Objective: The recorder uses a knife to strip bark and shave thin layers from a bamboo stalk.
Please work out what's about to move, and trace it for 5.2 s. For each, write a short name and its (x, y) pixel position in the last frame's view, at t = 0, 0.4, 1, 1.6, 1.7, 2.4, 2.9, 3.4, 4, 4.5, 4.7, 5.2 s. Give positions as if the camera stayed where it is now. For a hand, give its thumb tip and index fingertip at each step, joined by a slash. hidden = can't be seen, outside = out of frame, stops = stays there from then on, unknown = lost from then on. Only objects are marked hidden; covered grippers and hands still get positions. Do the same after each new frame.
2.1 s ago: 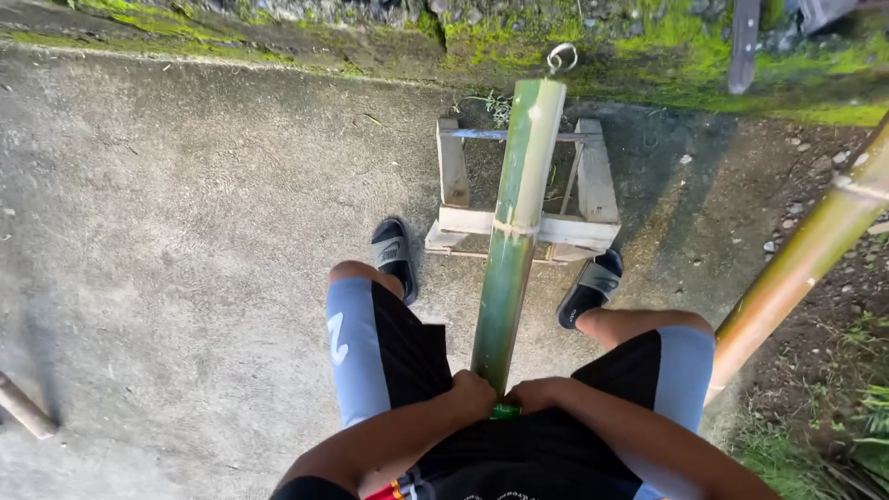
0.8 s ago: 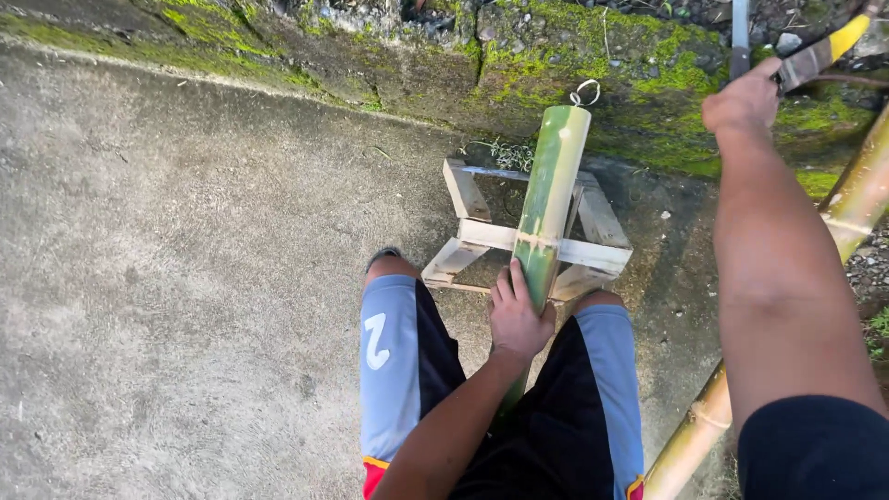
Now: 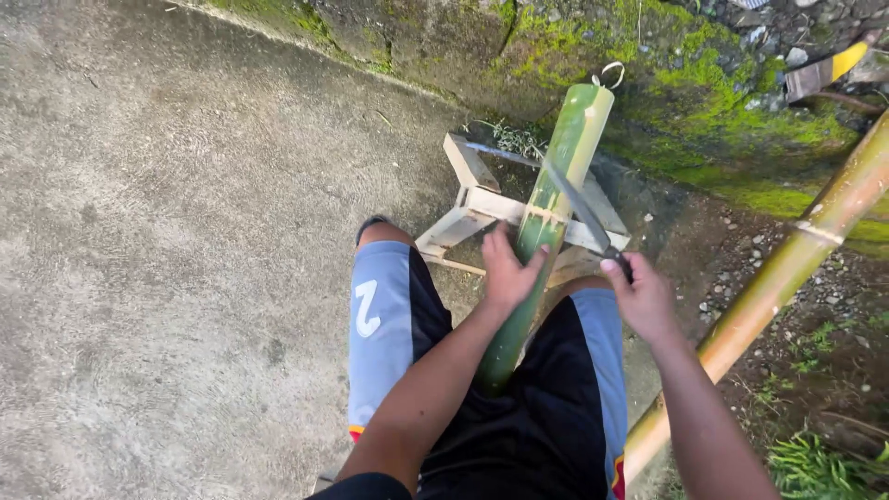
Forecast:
knife with a dark handle: (593, 226) (557, 204) (574, 178) (576, 173) (576, 171) (586, 175) (589, 171) (594, 169) (595, 175) (592, 167) stops
left hand: (547, 250)/(504, 218) (538, 169)/(534, 155) (553, 173)/(551, 164) (554, 165)/(551, 159) (553, 169)/(551, 161) (557, 166)/(554, 157) (557, 165)/(554, 155) (558, 163)/(554, 153) (559, 167)/(554, 153) (558, 160)/(552, 143) (559, 157)/(554, 140) (561, 153)/(557, 141)
right hand: (615, 258)/(620, 255) (593, 247)/(621, 246) (579, 243)/(622, 253) (580, 234)/(620, 245) (579, 237)/(620, 246) (581, 238)/(622, 250) (580, 236)/(620, 249) (582, 233)/(621, 246) (583, 237)/(623, 250) (582, 234)/(622, 247) stops

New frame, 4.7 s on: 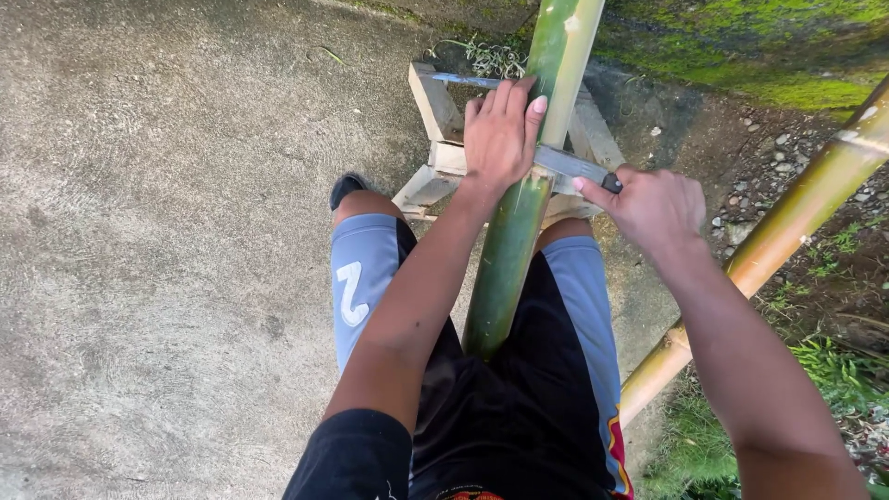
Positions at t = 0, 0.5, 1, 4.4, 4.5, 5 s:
knife with a dark handle: (572, 167) (574, 162) (580, 148) (638, 46) (687, 98) (598, 179)
left hand: (539, 103)/(531, 79) (540, 97)/(534, 80) (543, 79)/(534, 76) (494, 11)/(482, 29) (495, 11)/(485, 23) (523, 78)/(514, 73)
right hand: (575, 190)/(624, 197) (576, 186)/(626, 194) (579, 173)/(629, 185) (641, 77)/(664, 123) (688, 104)/(667, 166) (621, 218)/(611, 264)

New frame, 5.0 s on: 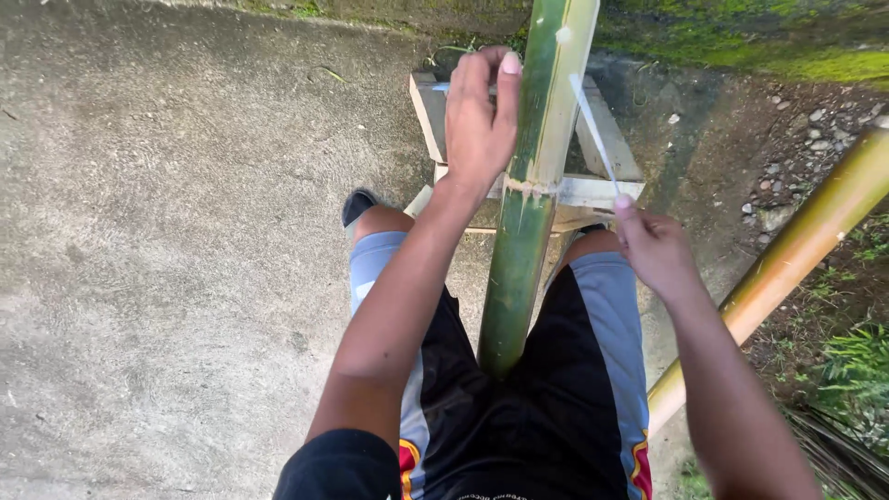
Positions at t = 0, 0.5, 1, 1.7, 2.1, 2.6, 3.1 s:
knife with a dark handle: (604, 157) (582, 193) (582, 189) (585, 159) (586, 150) stops
left hand: (511, 61)/(505, 57) (542, 117)/(536, 97) (538, 110)/(536, 85) (538, 75)/(536, 47) (539, 65)/(538, 38) stops
right hand: (629, 196)/(624, 244) (593, 222)/(649, 230) (591, 218)/(647, 225) (597, 191)/(649, 199) (598, 182)/(652, 195) stops

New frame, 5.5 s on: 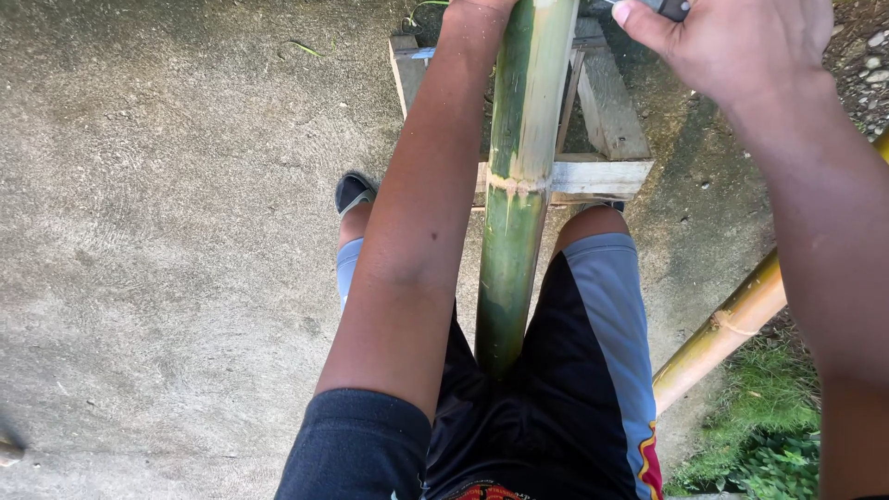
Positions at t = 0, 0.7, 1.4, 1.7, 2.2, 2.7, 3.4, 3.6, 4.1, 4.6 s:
knife with a dark handle: (670, 7) (663, 33) (547, 192) (551, 178) (553, 181) (555, 162) (550, 174) (549, 172) (558, 138) (560, 113)
right hand: (639, 30)/(680, 14) (655, 77)/(668, 134) (546, 213)/(603, 209) (545, 205)/(609, 199) (546, 207)/(611, 203) (548, 194)/(613, 196) (549, 202)/(616, 200) (545, 204)/(614, 201) (556, 174)/(624, 179) (561, 145)/(635, 157)

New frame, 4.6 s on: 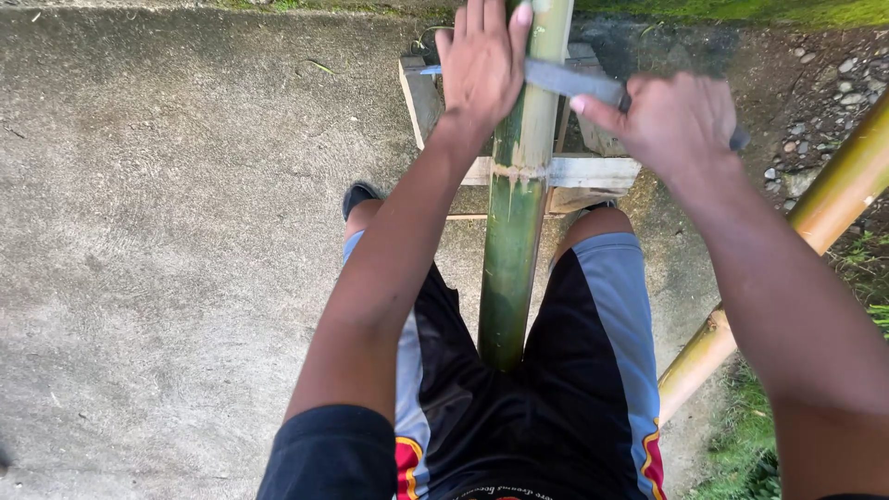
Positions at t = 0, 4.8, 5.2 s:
knife with a dark handle: (576, 85) outside (651, 154)
left hand: (520, 17)/(505, 10) outside outside
right hand: (579, 111)/(646, 124) (599, 37)/(663, 67) (676, 158)/(630, 206)

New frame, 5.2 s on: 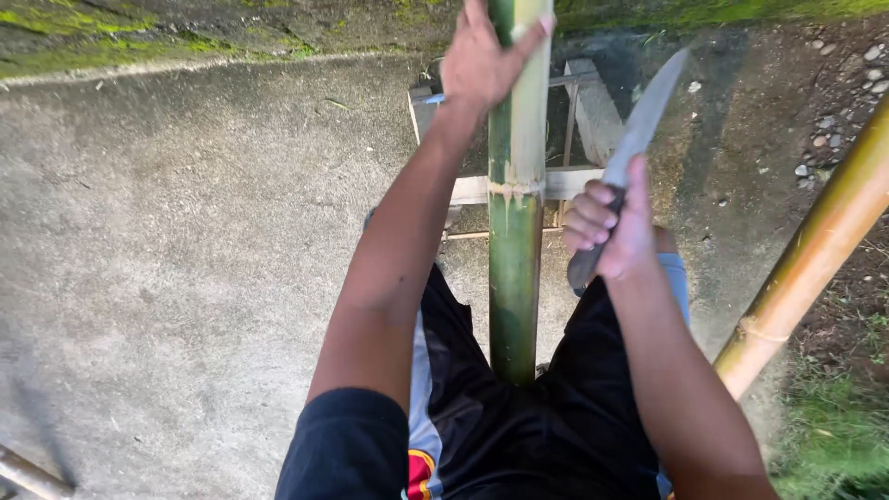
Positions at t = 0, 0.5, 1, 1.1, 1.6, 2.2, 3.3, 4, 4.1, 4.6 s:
knife with a dark handle: (626, 156) (625, 175) (589, 162) (577, 169) (524, 252) (598, 206) (525, 205) (524, 191) (523, 189) (524, 198)
short green bamboo stalk: (515, 190) (512, 208) (504, 203) stops
left hand: (523, 8)/(479, 2) (564, 222)/(545, 184) (499, 212)/(484, 226) (493, 211)/(480, 219) (490, 241)/(480, 209) (406, 169)/(409, 181) (466, 150)/(466, 154) (465, 140)/(467, 146) stops
right hand: (651, 158)/(613, 206) (597, 205)/(598, 208) (583, 215)/(587, 215) (579, 217)/(587, 217) (555, 261)/(566, 255) (608, 246)/(615, 239) (523, 225)/(585, 219) (525, 214)/(585, 210) stops

